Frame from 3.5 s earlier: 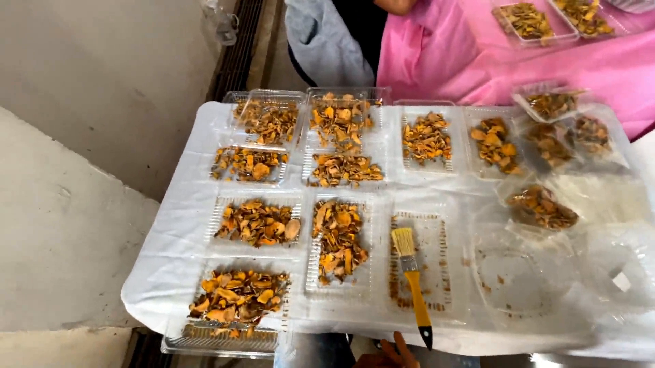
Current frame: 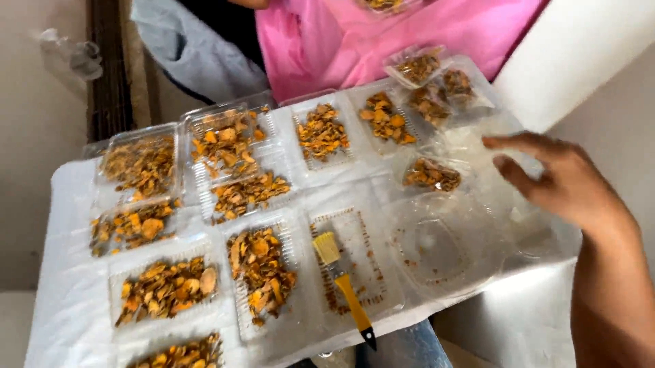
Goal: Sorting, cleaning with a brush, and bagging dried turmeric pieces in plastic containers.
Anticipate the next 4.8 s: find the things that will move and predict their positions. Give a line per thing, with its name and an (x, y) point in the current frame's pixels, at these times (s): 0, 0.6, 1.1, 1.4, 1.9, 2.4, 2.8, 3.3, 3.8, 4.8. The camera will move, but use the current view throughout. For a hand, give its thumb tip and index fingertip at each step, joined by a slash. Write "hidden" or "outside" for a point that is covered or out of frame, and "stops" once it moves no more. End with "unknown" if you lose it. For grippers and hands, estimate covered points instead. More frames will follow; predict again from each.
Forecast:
yellow-handled paintbrush: (344, 284) (349, 284) (300, 322) outside (234, 343) (237, 331) (228, 341) (209, 363) (220, 357) (244, 333)
large oval turmeric slice: hidden hidden hidden (248, 255) (261, 266) (294, 270) (431, 223) (434, 263) stops
small round orange turmeric slice: hidden hidden hidden hidden hidden hidden hidden hidden (281, 244) (265, 265)
right hand: (496, 168)/(484, 146) (420, 366)/(403, 350) (354, 300)/(337, 281) (252, 259)/(257, 250) (270, 270)/(267, 264) (303, 272)/(298, 269) (442, 241)/(440, 235) (313, 257)/(281, 243) (296, 258)/(298, 249) (287, 279)/(284, 271)

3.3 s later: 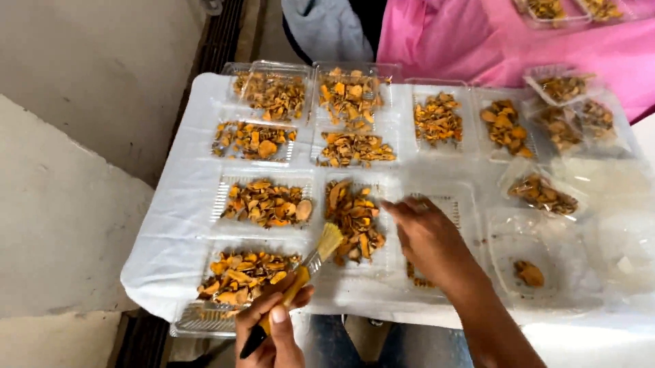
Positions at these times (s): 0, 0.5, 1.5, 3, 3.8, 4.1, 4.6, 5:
yellow-handled paintbrush: (299, 279) (303, 279) (336, 267) (316, 281) (328, 258) (321, 263) (291, 277) (309, 277)
small round orange turmeric slice: hidden (377, 206) (382, 212) (378, 212) (399, 232) (421, 229) (469, 243) (508, 254)
left hand: (278, 312)/(281, 299) (287, 310)/(289, 295) (316, 295)/(323, 274) (301, 309)/(302, 288) (306, 286)/(309, 269) (302, 293)/(304, 279) (269, 309)/(271, 298) (294, 308)/(297, 296)
right hand: (409, 227)/(385, 204) (384, 224)/(386, 218) (392, 234)/(390, 227) (380, 213)/(388, 218) (413, 237)/(404, 243) (436, 240)/(426, 241) (448, 251)/(446, 236) (382, 232)/(378, 224)

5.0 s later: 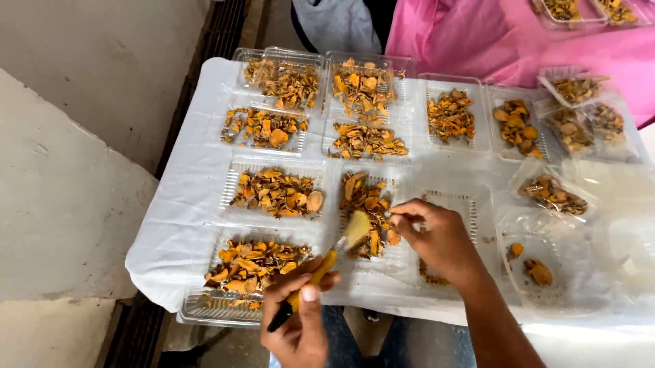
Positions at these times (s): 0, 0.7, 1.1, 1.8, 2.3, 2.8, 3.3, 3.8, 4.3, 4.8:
yellow-handled paintbrush: (326, 262) (347, 274) (342, 268) (343, 276) (381, 288) (353, 265) (345, 264) (338, 260) (392, 257) (332, 262)
thin dark turmeric strip: (389, 216) (488, 238) (515, 256) (561, 286) stops
round turmeric slice: (393, 237) (393, 237) (393, 237) (393, 237) (420, 229) (584, 237) (563, 250) (546, 260) stops
small turmeric chip: hidden hidden hidden hidden hidden hidden hidden (385, 207) (420, 213) (543, 268)
left hand: (313, 291)/(315, 280) (343, 311)/(341, 300) (340, 299)/(337, 287) (341, 304)/(341, 295) (366, 341)/(377, 309) (345, 294)/(343, 278) (340, 294)/(334, 283) (331, 290)/(330, 278) (381, 295)/(375, 277) (323, 295)/(320, 284)
right hand: (395, 222)/(390, 214) (511, 252)/(503, 239) (515, 250)/(512, 233) (398, 240)/(396, 235) (428, 240)/(424, 231) (584, 245)/(586, 243) (478, 234)/(477, 218) (393, 214)/(388, 209) (429, 219)/(420, 214) (554, 268)/(542, 246)

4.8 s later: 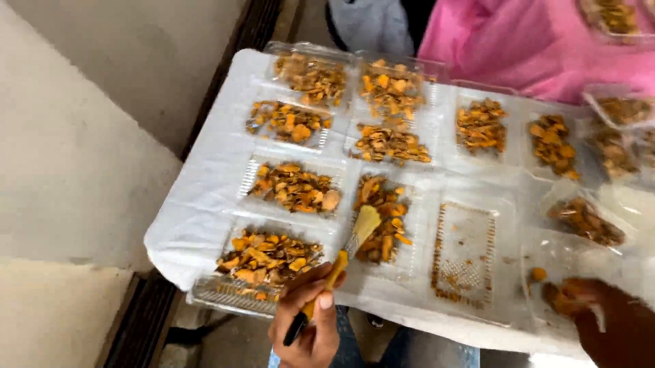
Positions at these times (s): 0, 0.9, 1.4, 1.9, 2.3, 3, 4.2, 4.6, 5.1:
yellow-handled paintbrush: (338, 267) (336, 274) (366, 276) (349, 270) (336, 276) (358, 281) (336, 275) (375, 285) (379, 291)
small orange turmeric piece: hidden (397, 218) (416, 224) (580, 313) hidden hidden hidden hidden hidden
elongated orange turmeric piece: hidden hidden hidden hidden (398, 241) (412, 235) hidden hidden hidden
dark-edged turmeric piece: hidden hidden hidden hidden hidden hidden (389, 251) (411, 243) (421, 225)
left hand: (325, 299)/(324, 287) (325, 304)/(324, 293) (365, 316)/(364, 298) (343, 301)/(340, 284) (331, 309)/(328, 293) (346, 307)/(346, 293) (330, 303)/(330, 287) (364, 320)/(364, 307) (377, 328)/(376, 318)
right hand: (575, 299)/(563, 274) (406, 226)/(403, 217) (422, 238)/(417, 230) (579, 302)/(588, 305) (401, 256)/(401, 240) (420, 241)/(418, 238) (389, 264)/(395, 251) (409, 251)/(412, 238) (422, 244)/(429, 229)

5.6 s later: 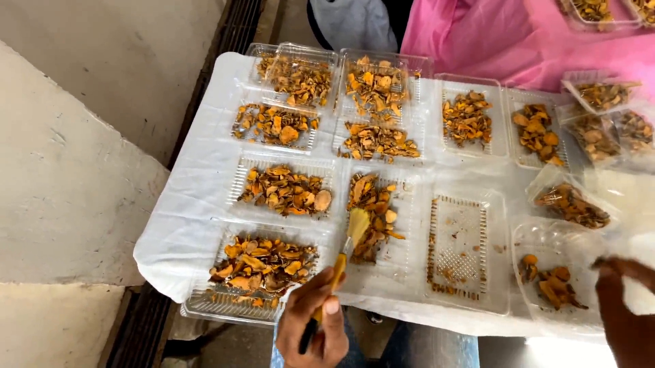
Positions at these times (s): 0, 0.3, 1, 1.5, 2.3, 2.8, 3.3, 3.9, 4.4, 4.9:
yellow-handled paintbrush: (338, 269) (327, 272) (336, 273) (371, 282) (369, 281) (344, 272) (350, 275) (380, 285) (374, 283) (377, 276)
dark-edged turmeric piece: (600, 264) (596, 270) (588, 286) stops
flat turmeric slice: hidden hidden (387, 229) (402, 230) (485, 227) (508, 244) (529, 259) stops
small pale turmeric slice: hidden hidden hidden hidden hidden hidden (391, 233) (411, 230) (417, 231) (433, 228)
left hand: (336, 307)/(333, 293) (323, 305)/(321, 290) (334, 302)/(331, 291) (363, 310)/(363, 301) (371, 310)/(366, 296) (341, 302)/(339, 288) (343, 306)/(342, 290) (375, 301)/(382, 291) (362, 302)/(365, 296) (359, 309)/(357, 294)
right hand: (600, 272)/(604, 260) (501, 255)/(511, 234) (388, 236)/(390, 228) (404, 244)/(403, 228) (496, 245)/(495, 228) (492, 257)/(489, 248) (397, 246)/(392, 234) (417, 242)/(414, 228) (420, 242)/(418, 231) (433, 243)/(434, 233)

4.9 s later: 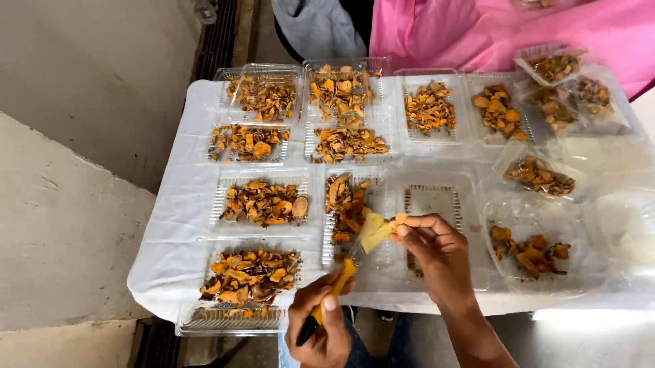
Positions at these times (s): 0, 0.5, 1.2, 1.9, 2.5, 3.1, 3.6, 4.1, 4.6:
yellow-handled paintbrush: (345, 272) (317, 270) (301, 278) (346, 274) (349, 275) (308, 272) (304, 276) (344, 281) (352, 282)
small pale turmeric slice: (400, 219) (551, 255) hidden hidden hidden hidden hidden hidden hidden
thin turmeric slice: hidden hidden (355, 230) (382, 217) (395, 217) hidden hidden hidden hidden
narrow orange turmeric sliver: hidden hidden hidden hidden hidden hidden (361, 231) (379, 219) (393, 222)
left hand: (330, 305)/(328, 292) (305, 300)/(303, 289) (291, 311)/(290, 298) (338, 312)/(338, 298) (344, 309)/(341, 296) (308, 305)/(302, 292) (302, 309)/(298, 296) (346, 311)/(340, 298) (348, 314)/(348, 303)
right hand: (402, 233)/(403, 223) (563, 257)/(558, 244) (359, 238)/(360, 231) (389, 222)/(386, 215) (406, 224)/(405, 217) (491, 235)/(487, 218) (367, 235)/(364, 232) (386, 220)/(386, 208) (402, 219)/(400, 210)

